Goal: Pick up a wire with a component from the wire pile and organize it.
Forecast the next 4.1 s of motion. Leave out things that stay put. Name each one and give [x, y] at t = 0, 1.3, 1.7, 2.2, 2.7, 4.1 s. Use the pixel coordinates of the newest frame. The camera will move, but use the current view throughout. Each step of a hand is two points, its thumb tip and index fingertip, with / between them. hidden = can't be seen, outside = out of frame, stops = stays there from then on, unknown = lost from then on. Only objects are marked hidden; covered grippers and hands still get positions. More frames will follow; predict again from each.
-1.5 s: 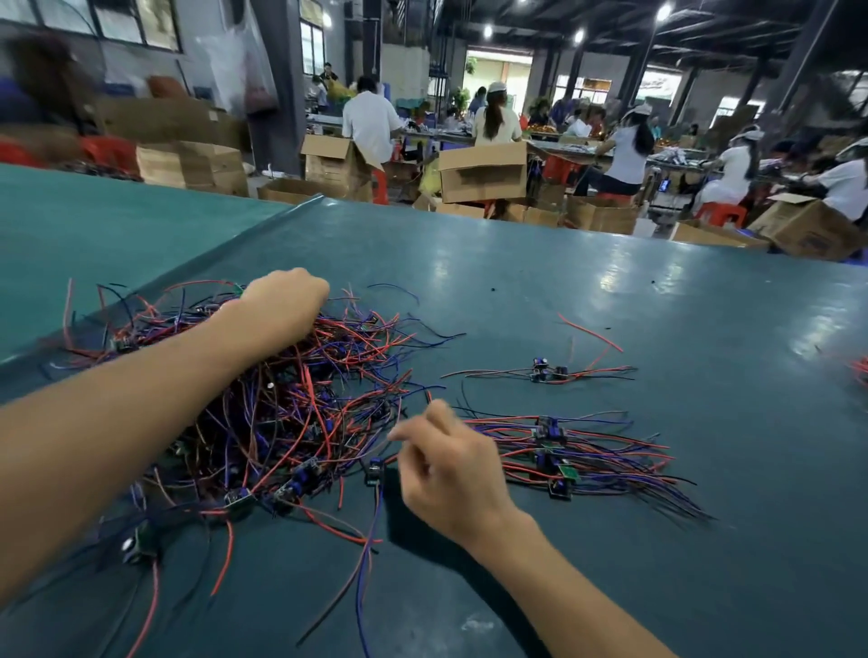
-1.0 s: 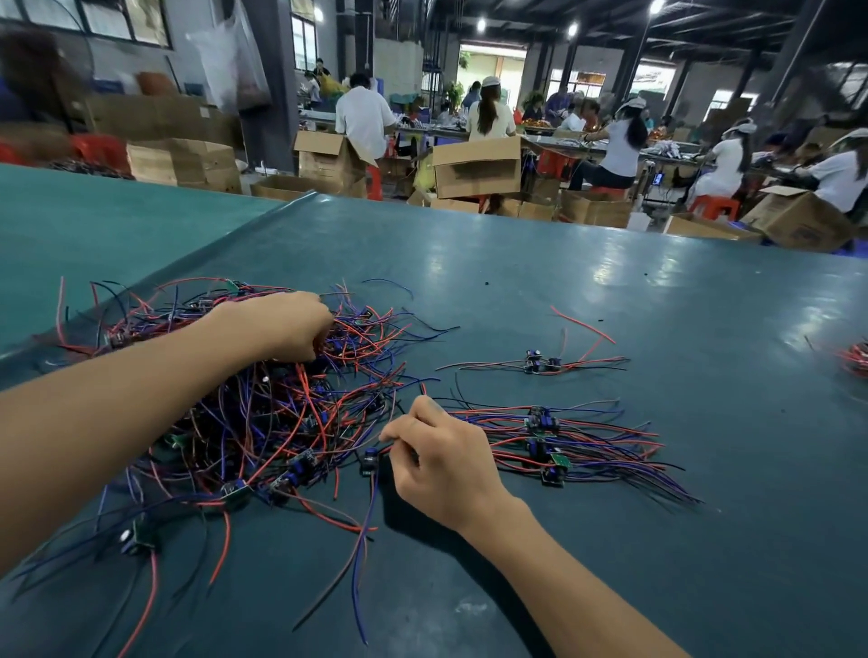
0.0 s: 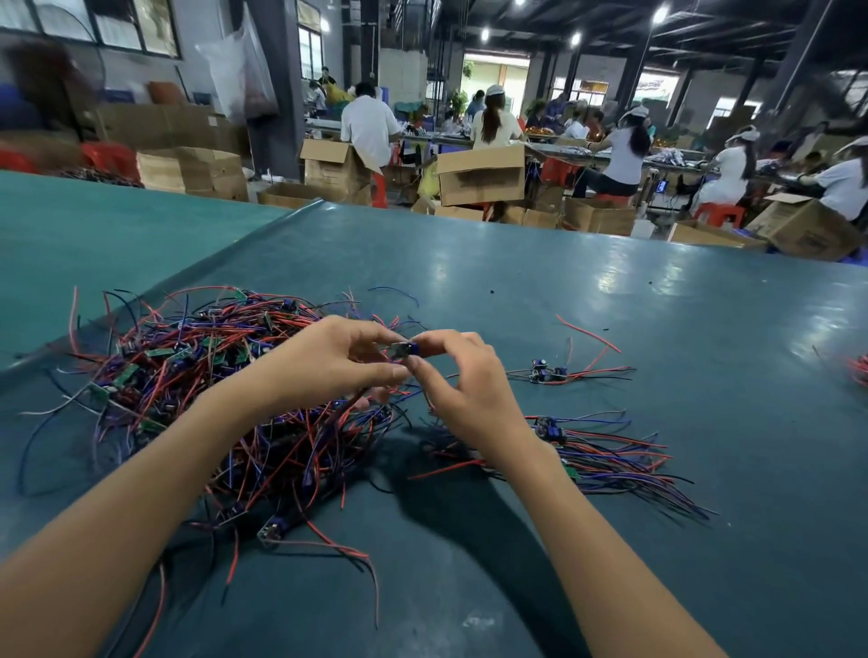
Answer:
wire with small circuit board: [404, 350] [453, 343] [446, 387] [404, 430] [439, 403] [455, 378]
left hand: [408, 365]/[411, 359] [445, 324]/[465, 334] [438, 343]/[454, 357] [396, 313]/[412, 329] [392, 292]/[422, 332] [452, 370]/[468, 385]
right hand: [411, 360]/[411, 348] [457, 339]/[441, 351] [438, 368]/[424, 393] [397, 412]/[389, 445] [433, 384]/[419, 417] [438, 393]/[426, 400]

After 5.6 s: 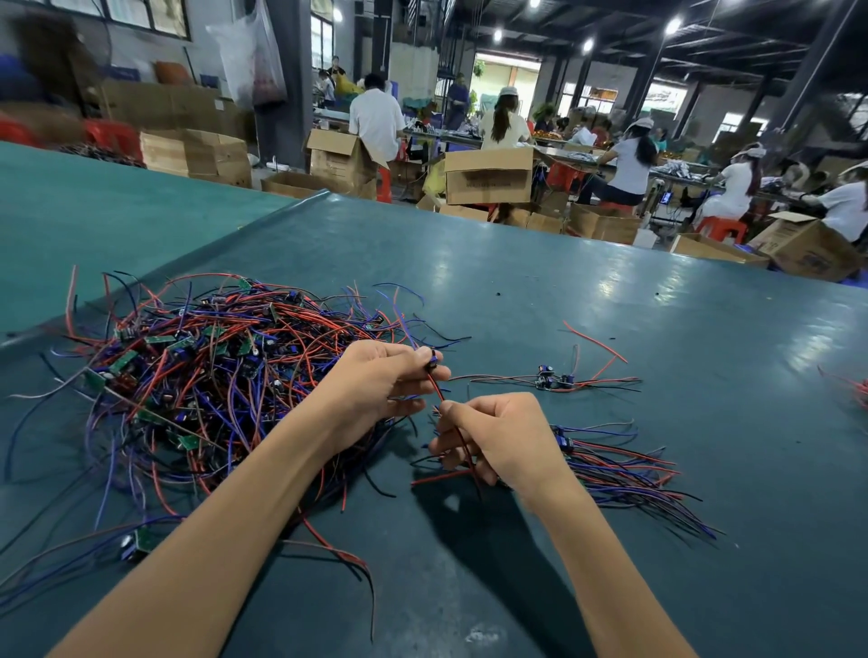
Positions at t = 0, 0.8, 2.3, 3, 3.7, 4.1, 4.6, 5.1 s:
wire with small circuit board: [431, 362] [394, 332] [412, 319] [438, 335] [462, 356] [459, 357] [464, 350] [467, 349]
left hand: [430, 349]/[444, 361] [394, 323]/[406, 331] [406, 324]/[419, 309] [430, 347]/[436, 330] [422, 339]/[431, 318] [419, 338]/[424, 321] [417, 333]/[418, 338] [417, 335]/[422, 336]
right hand: [442, 404]/[441, 431] [453, 432]/[453, 454] [559, 363]/[523, 410] [446, 377]/[438, 369] [497, 364]/[484, 348] [493, 366]/[479, 351] [497, 363]/[487, 368] [501, 360]/[491, 365]

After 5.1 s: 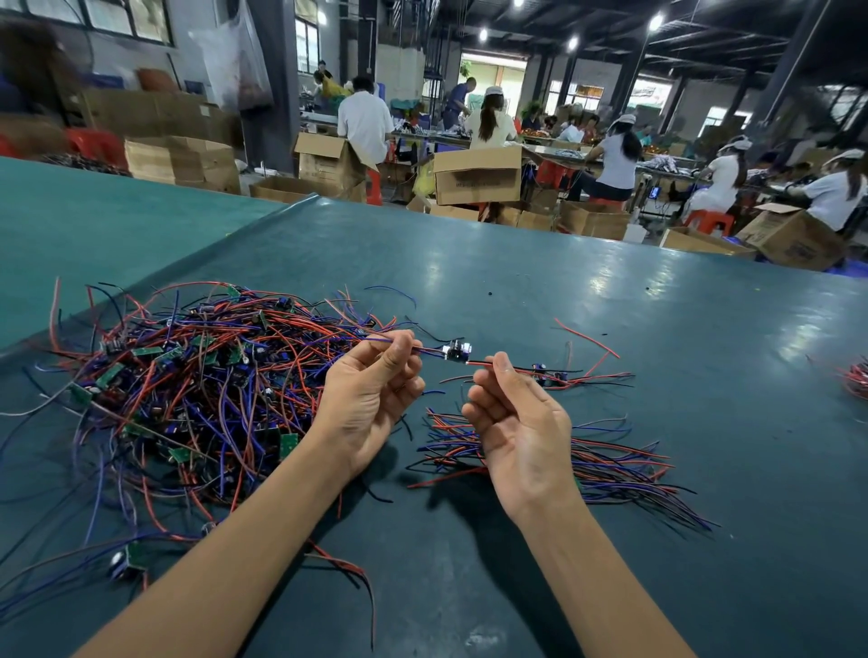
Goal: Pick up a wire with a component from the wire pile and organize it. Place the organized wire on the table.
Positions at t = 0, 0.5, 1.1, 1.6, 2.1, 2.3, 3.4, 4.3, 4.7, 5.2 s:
wire with small circuit board: [457, 351] [540, 376] [554, 441] stops
wire with small circuit board: hidden hidden hidden hidden hidden hidden hidden [395, 332] [426, 356] [442, 381]
left hand: [407, 338]/[412, 340] [451, 379]/[450, 375] [482, 418]/[462, 411] [491, 421]/[468, 422] [356, 368]/[357, 360] [375, 393]/[367, 386] [392, 411]/[385, 404] [394, 336]/[404, 335] [417, 357]/[420, 342] [437, 366]/[442, 364]
right hand: [492, 361]/[482, 366] [591, 367]/[578, 373] [664, 429]/[659, 429] [734, 434]/[778, 424] [376, 454]/[359, 437] [395, 473]/[380, 464] [392, 471]/[372, 462] [419, 383]/[407, 426] [446, 385]/[426, 420] [428, 390]/[448, 363]

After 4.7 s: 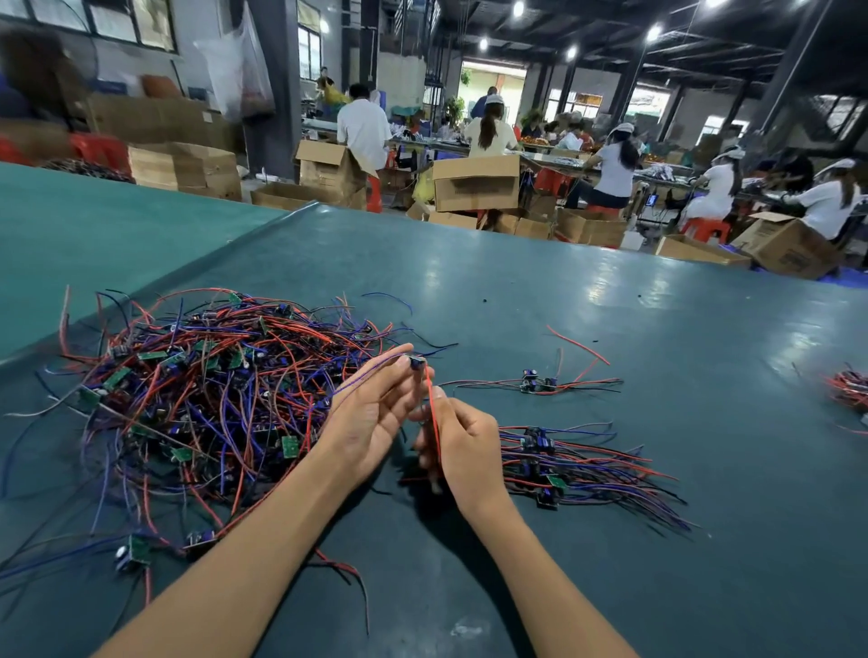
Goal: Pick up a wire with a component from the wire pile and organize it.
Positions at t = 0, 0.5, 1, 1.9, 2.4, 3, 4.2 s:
wire with small circuit board: [416, 361] [431, 385] [453, 376] [445, 376] [443, 376] [448, 382] [433, 362]
left hand: [408, 363]/[411, 348] [427, 371]/[432, 369] [416, 360]/[425, 369] [431, 376]/[433, 370] [430, 373]/[429, 366] [429, 370]/[434, 370] [389, 342]/[402, 361]
right hand: [436, 389]/[416, 422] [419, 394]/[438, 368] [476, 374]/[469, 381] [465, 378]/[457, 384] [464, 380]/[455, 376] [476, 377]/[466, 380] [522, 365]/[503, 377]

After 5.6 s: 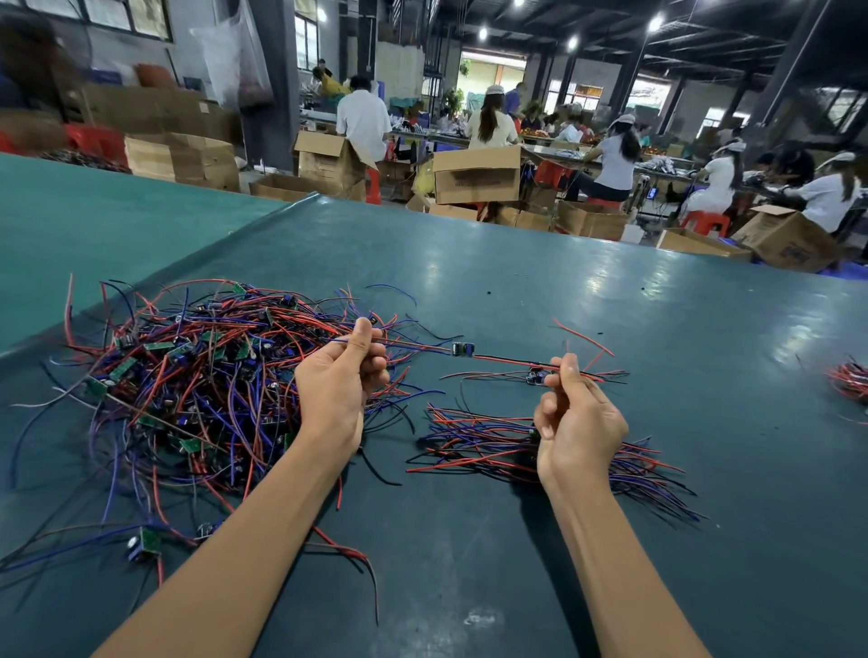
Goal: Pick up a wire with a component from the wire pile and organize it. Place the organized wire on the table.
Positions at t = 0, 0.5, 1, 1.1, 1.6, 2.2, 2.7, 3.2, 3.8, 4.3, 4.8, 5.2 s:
wire with small circuit board: [462, 349] [460, 352] [470, 357] [470, 363] [476, 348] [476, 366] [480, 346] [547, 377] [572, 423] [552, 430] stops
left hand: [366, 321]/[381, 336] [360, 321]/[375, 337] [343, 314]/[364, 325] [344, 315]/[365, 324] [350, 314]/[363, 309] [349, 312]/[354, 322] [345, 310]/[349, 325] [422, 342]/[414, 355] [453, 374]/[436, 398] [450, 405]/[438, 406] [361, 351]/[363, 350] [341, 397]/[330, 385]
right hand: [564, 359]/[552, 369] [592, 358]/[569, 365] [601, 356]/[580, 366] [601, 356]/[580, 364] [601, 360]/[584, 350] [609, 354]/[588, 355] [606, 354]/[592, 366] [678, 365]/[671, 382] [699, 417]/[708, 450] [678, 435]/[678, 441] [694, 441]/[686, 424] [391, 463]/[373, 467]

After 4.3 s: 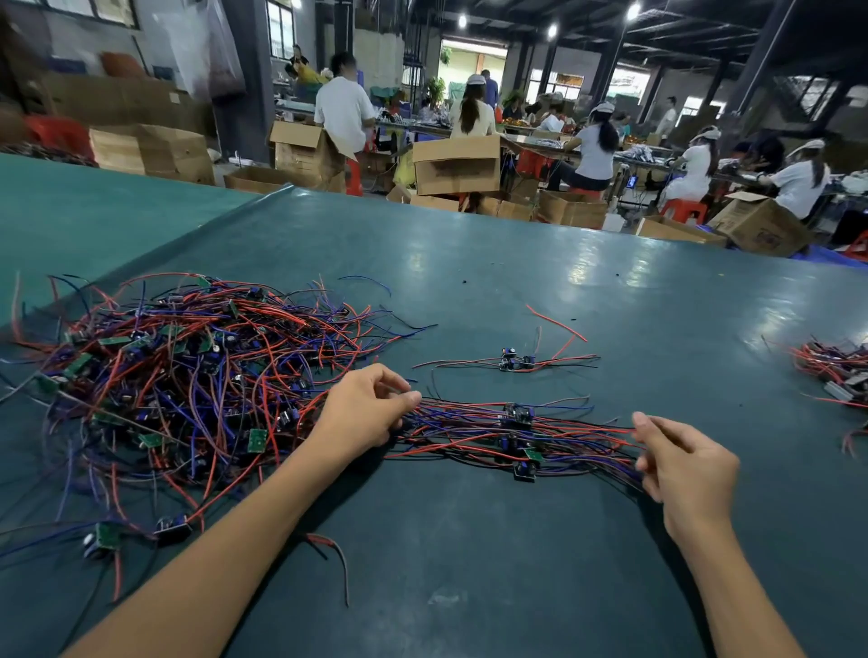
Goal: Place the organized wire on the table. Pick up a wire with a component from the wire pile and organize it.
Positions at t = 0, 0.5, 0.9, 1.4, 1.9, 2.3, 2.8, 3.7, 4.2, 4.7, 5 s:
wire with small circuit board: [256, 441] [256, 441] [256, 441] [256, 441] [256, 441] hidden hidden [281, 466] [326, 381] [373, 290] [352, 282]
left hand: [417, 393]/[406, 394] [326, 341]/[328, 340] [308, 388]/[298, 376] [310, 382]/[304, 375] [294, 435]/[308, 426] [226, 456]/[256, 453] [248, 459]/[259, 444] [256, 483]/[288, 455] [301, 450]/[301, 443] [355, 286]/[384, 281] [338, 288]/[357, 273]
right hand: [640, 415]/[641, 420] [652, 419]/[646, 403] [354, 451]/[337, 455] [384, 445]/[364, 445] [381, 446]/[365, 441] [383, 446]/[365, 442] [382, 447]/[365, 442] [384, 447]/[365, 443] [385, 445]/[367, 440] [398, 433]/[379, 426] [419, 398]/[432, 356]

